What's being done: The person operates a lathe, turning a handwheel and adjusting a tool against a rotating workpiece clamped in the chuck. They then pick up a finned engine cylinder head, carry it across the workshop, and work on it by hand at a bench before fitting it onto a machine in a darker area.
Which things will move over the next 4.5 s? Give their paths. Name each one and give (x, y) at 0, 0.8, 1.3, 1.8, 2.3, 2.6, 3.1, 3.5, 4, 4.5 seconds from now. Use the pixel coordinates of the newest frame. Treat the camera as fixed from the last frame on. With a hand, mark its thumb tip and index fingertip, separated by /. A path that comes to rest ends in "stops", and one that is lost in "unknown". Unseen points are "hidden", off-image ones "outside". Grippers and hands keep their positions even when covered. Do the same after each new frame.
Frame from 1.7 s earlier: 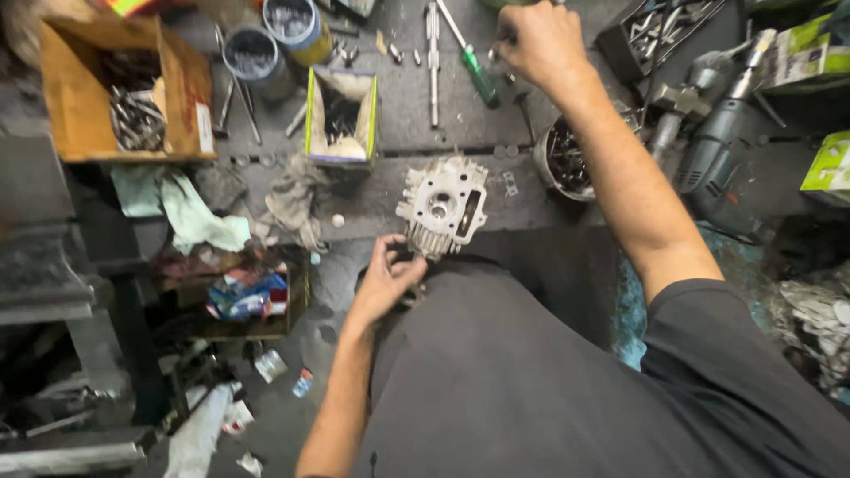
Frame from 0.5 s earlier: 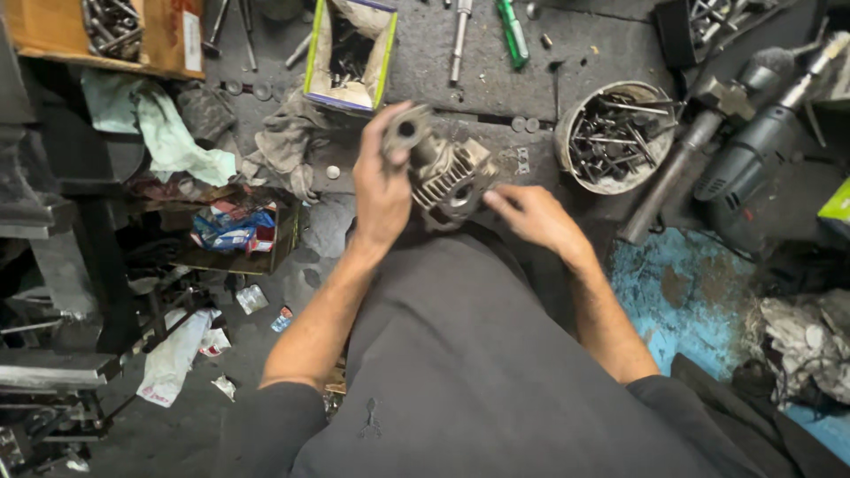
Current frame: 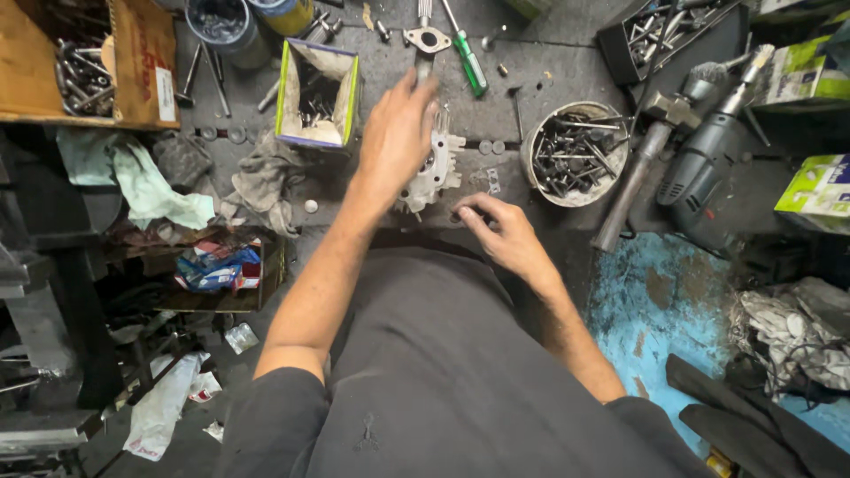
finned metal engine cylinder head with intake pipe: (428, 166) (449, 181) (446, 170) (426, 151) (404, 152) (346, 242) (257, 400) (265, 462) outside outside
left hand: (430, 102)/(425, 69) (404, 165)/(409, 148) (406, 161)/(411, 145) (403, 171)/(372, 159) (416, 205)/(386, 201) (363, 311)/(354, 300) (255, 468)/(259, 447) outside/(286, 472) outside outside
right hand: (461, 213)/(457, 208) (445, 185)/(461, 126) (445, 175)/(453, 111) (445, 164)/(455, 101) (398, 133)/(387, 112) (348, 214)/(332, 200) (248, 398)/(233, 385) outside outside outside

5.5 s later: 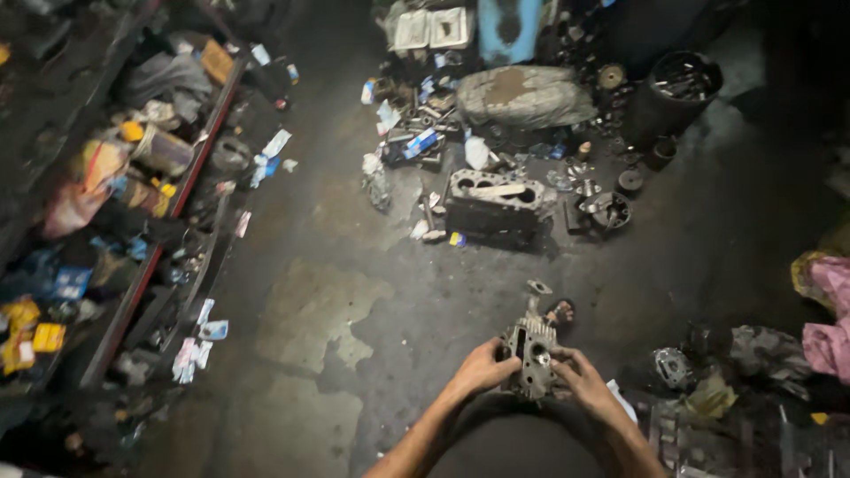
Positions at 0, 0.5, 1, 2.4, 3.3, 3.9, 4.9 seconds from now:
finned metal engine cylinder head with intake pipe: (531, 356) (644, 246) (741, 139) outside outside outside outside
left hand: (516, 360)/(507, 345) (611, 234)/(627, 228) (756, 136)/(791, 131) outside outside outside unknown
right hand: (554, 362)/(550, 353) (744, 283)/(736, 273) outside/(846, 257) outside outside outside outside

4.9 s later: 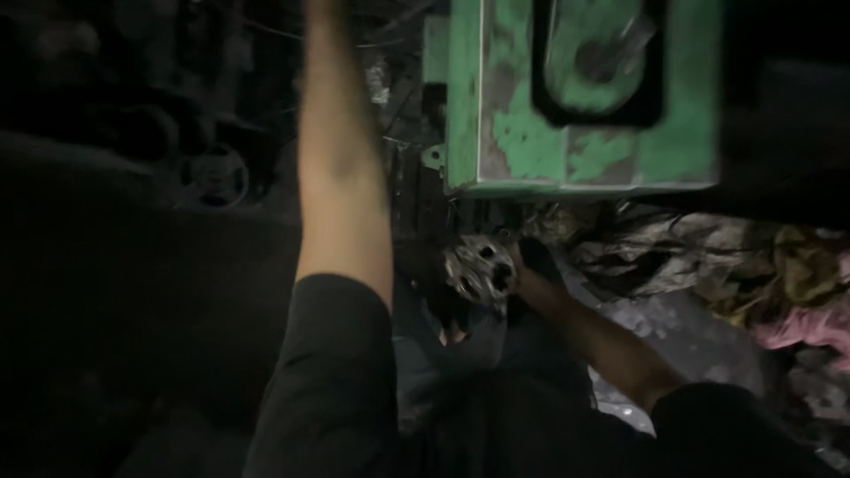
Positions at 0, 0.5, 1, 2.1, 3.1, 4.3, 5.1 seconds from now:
finned metal engine cylinder head with intake pipe: (479, 271) (445, 211) (460, 184) (461, 173) stops
right hand: (491, 232)/(459, 244) (471, 185)/(441, 189) (489, 169)/(457, 164) (490, 165)/(470, 146) (502, 149)/(479, 136) stops

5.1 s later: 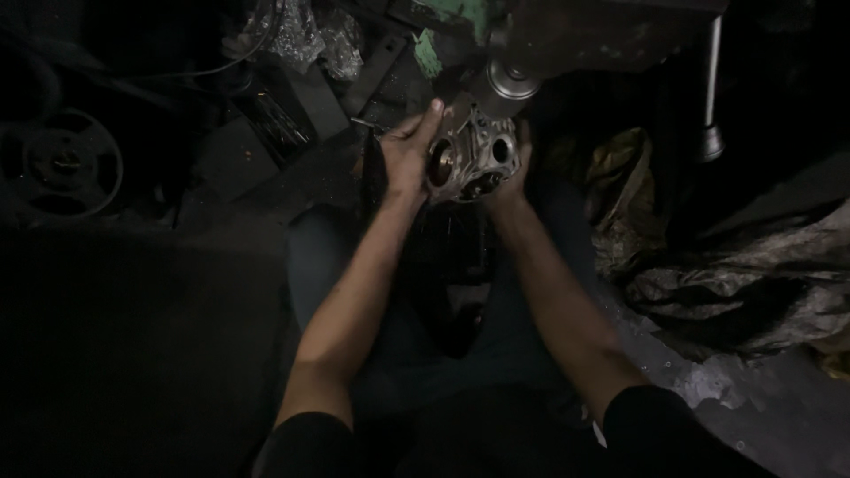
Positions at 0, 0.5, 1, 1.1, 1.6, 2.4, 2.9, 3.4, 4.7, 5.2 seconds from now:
finned metal engine cylinder head with intake pipe: (471, 154) (481, 155) (478, 155) (478, 156) (473, 160) (477, 158) (476, 153) (479, 145) (484, 139) (488, 140)
left hand: (438, 109)/(446, 113) (436, 116)/(448, 121) (443, 116)/(451, 118) (444, 117)/(451, 119) (445, 124)/(451, 128) (447, 120)/(455, 123) (449, 109)/(456, 114) (453, 106)/(458, 105) (451, 100)/(448, 91) (449, 101)/(450, 95)
right hand: (525, 119)/(484, 105) (517, 109)/(498, 100) (517, 114)/(491, 103) (520, 114)/(492, 104) (515, 121)/(490, 109) (521, 121)/(486, 110) (526, 110)/(511, 110) (491, 114)/(501, 111) (539, 102)/(525, 100) (535, 94)/(533, 107)

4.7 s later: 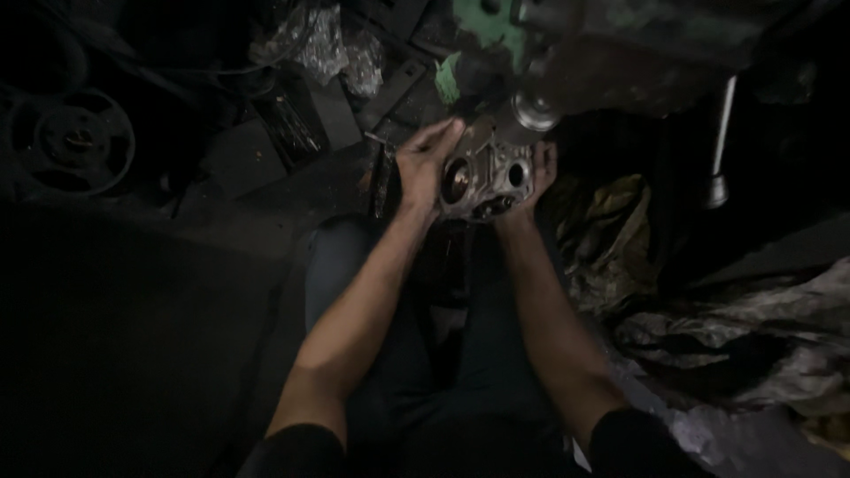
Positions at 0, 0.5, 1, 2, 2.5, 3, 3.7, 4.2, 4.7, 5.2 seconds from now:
finned metal engine cylinder head with intake pipe: (487, 171) (491, 173) (484, 171) (412, 178) (435, 199) (441, 181) (403, 186) (391, 138) (467, 169) (482, 165)
left hand: (458, 130)/(456, 120) (456, 130)/(458, 125) (454, 128)/(453, 118) (414, 147)/(406, 135) (416, 165)/(411, 182) (388, 146)/(423, 152) (417, 153)/(403, 164) (364, 102)/(385, 93) (426, 121)/(458, 123) (430, 116)/(468, 121)
right hand: (544, 141)/(531, 138) (541, 133)/(538, 146) (543, 135)/(531, 118) (431, 195)/(422, 180) (443, 205)/(431, 202) (454, 200)/(457, 198) (496, 188)/(506, 172) (500, 151)/(509, 127) (517, 150)/(515, 148) (532, 153)/(507, 149)

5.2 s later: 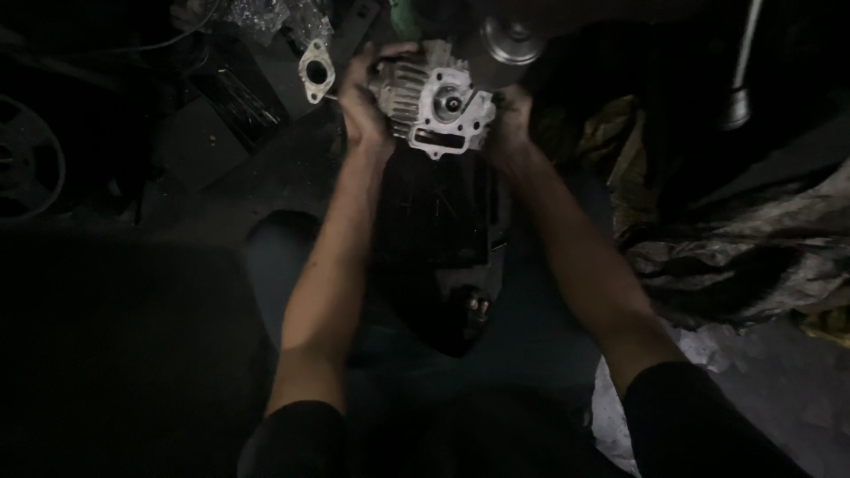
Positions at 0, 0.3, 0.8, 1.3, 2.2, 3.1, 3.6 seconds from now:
finned metal engine cylinder head with intake pipe: (438, 102) (442, 103) (450, 90) (457, 76) (453, 73) (453, 87) (462, 77)
left hand: (362, 49)/(411, 48) (362, 40)/(418, 44) (358, 17)/(419, 20) (362, 1)/(411, 7) outside outside/(437, 8) outside
right hand: (495, 79)/(467, 78) (525, 92)/(486, 75) (539, 92)/(495, 69) (552, 96)/(488, 62) (539, 55)/(479, 48) (547, 116)/(506, 73) (557, 89)/(506, 53)

